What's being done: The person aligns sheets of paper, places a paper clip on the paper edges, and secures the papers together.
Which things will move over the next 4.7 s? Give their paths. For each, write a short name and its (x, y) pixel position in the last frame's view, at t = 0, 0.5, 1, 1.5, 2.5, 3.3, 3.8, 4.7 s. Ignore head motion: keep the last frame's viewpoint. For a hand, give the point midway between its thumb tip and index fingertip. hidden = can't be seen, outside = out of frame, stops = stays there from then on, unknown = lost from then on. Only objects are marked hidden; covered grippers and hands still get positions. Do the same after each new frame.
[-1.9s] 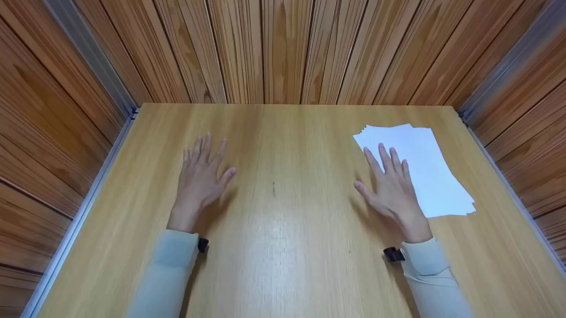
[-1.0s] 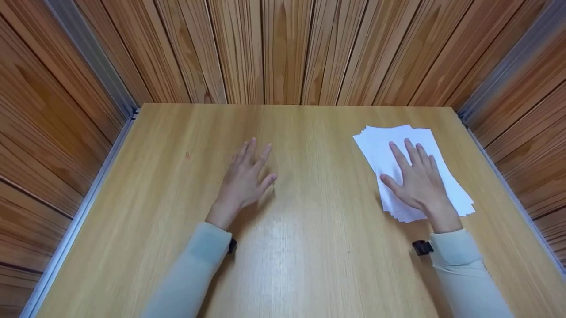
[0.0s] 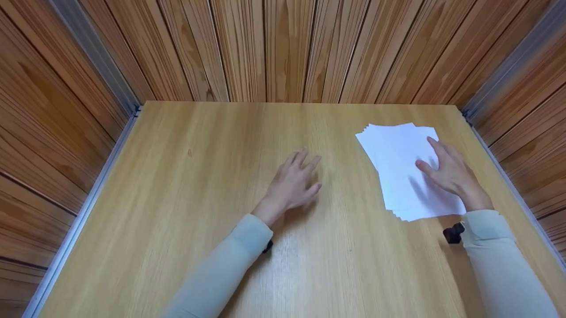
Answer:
stack of white paper sheets: (416, 168) (416, 168) (416, 168) (416, 168) (412, 169) (407, 169) (403, 169) (391, 168)
left hand: (323, 169) (344, 176) (362, 184) (384, 197) (396, 203) (393, 201) (391, 201) (380, 200)
right hand: (427, 149) (436, 151) (441, 156) (435, 162) (433, 164) (431, 167) (427, 167) (415, 165)

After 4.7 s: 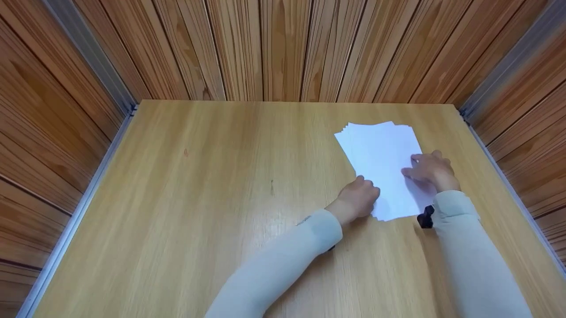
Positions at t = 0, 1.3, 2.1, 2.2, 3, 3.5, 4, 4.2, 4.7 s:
stack of white paper sheets: (388, 168) (373, 166) (362, 165) (360, 165) (352, 163) (346, 164) (340, 163) (338, 163) (334, 162)
left hand: (377, 200) (358, 196) (345, 193) (344, 193) (336, 192) (330, 192) (321, 193) (319, 192) (315, 193)
right hand: (412, 165) (397, 165) (386, 163) (384, 163) (376, 163) (371, 162) (365, 162) (363, 163) (358, 162)

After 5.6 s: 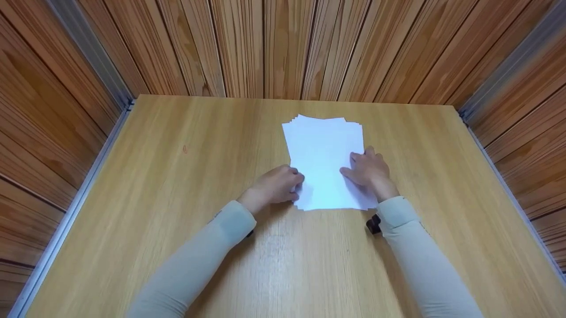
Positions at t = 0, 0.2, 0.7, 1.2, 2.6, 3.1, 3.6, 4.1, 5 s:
stack of white paper sheets: (326, 161) (324, 161) (316, 161) (312, 160) (300, 161) stops
left hand: (306, 192) (304, 192) (294, 192) (289, 192) (275, 195) (274, 195) (276, 189) (271, 164) (260, 151)
right hand: (351, 162) (349, 162) (341, 164) (336, 165) (323, 169) (322, 170) (326, 166) (336, 159) (352, 151)

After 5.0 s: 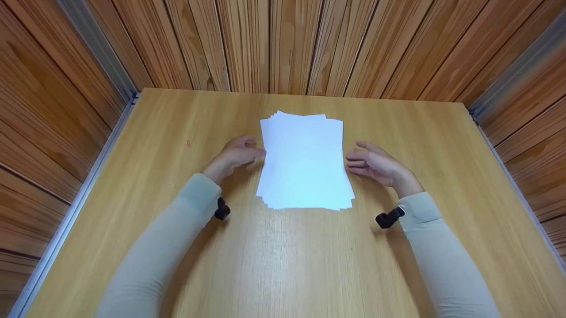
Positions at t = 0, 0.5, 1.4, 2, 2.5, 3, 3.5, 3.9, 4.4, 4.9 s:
left hand: (265, 147) (270, 146) (272, 141) stops

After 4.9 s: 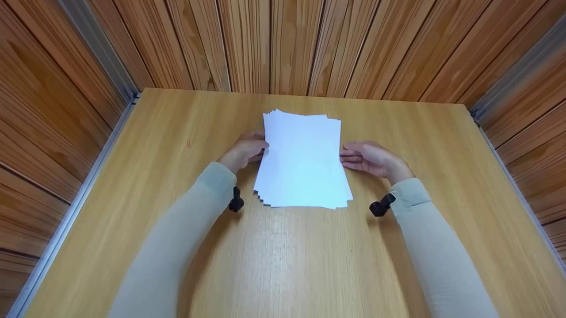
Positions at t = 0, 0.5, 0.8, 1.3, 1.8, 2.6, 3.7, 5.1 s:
stack of white paper sheets: (302, 158) (303, 158) (304, 158) (303, 156) (304, 155) (302, 150) (307, 141) (315, 124)
left hand: (272, 140) (272, 141) (272, 141) (273, 137) (272, 135) (270, 132) (274, 123) (271, 116)
right hand: (349, 147) (349, 148) (349, 148) (349, 148) (350, 148) (351, 149) (355, 140) (366, 126)

